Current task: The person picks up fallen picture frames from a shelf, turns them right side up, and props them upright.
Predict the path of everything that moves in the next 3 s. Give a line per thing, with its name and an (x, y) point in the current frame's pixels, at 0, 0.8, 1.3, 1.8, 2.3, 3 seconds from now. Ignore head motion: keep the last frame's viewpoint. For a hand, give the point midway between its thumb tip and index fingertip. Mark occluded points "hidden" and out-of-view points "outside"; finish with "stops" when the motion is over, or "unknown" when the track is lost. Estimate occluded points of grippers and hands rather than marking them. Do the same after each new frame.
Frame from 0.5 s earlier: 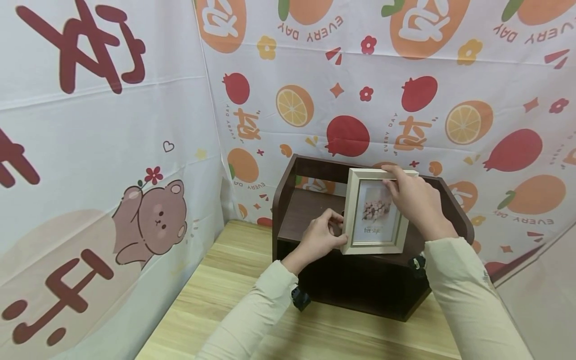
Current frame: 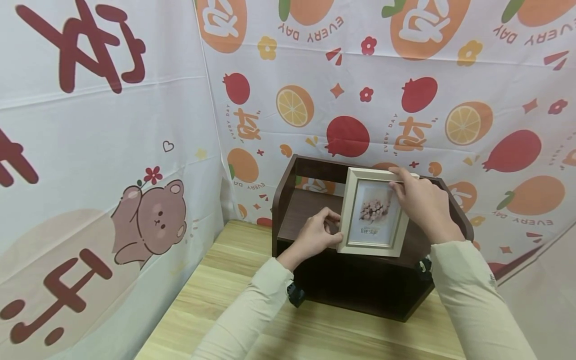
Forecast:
right hand: (376, 177) (389, 177) stops

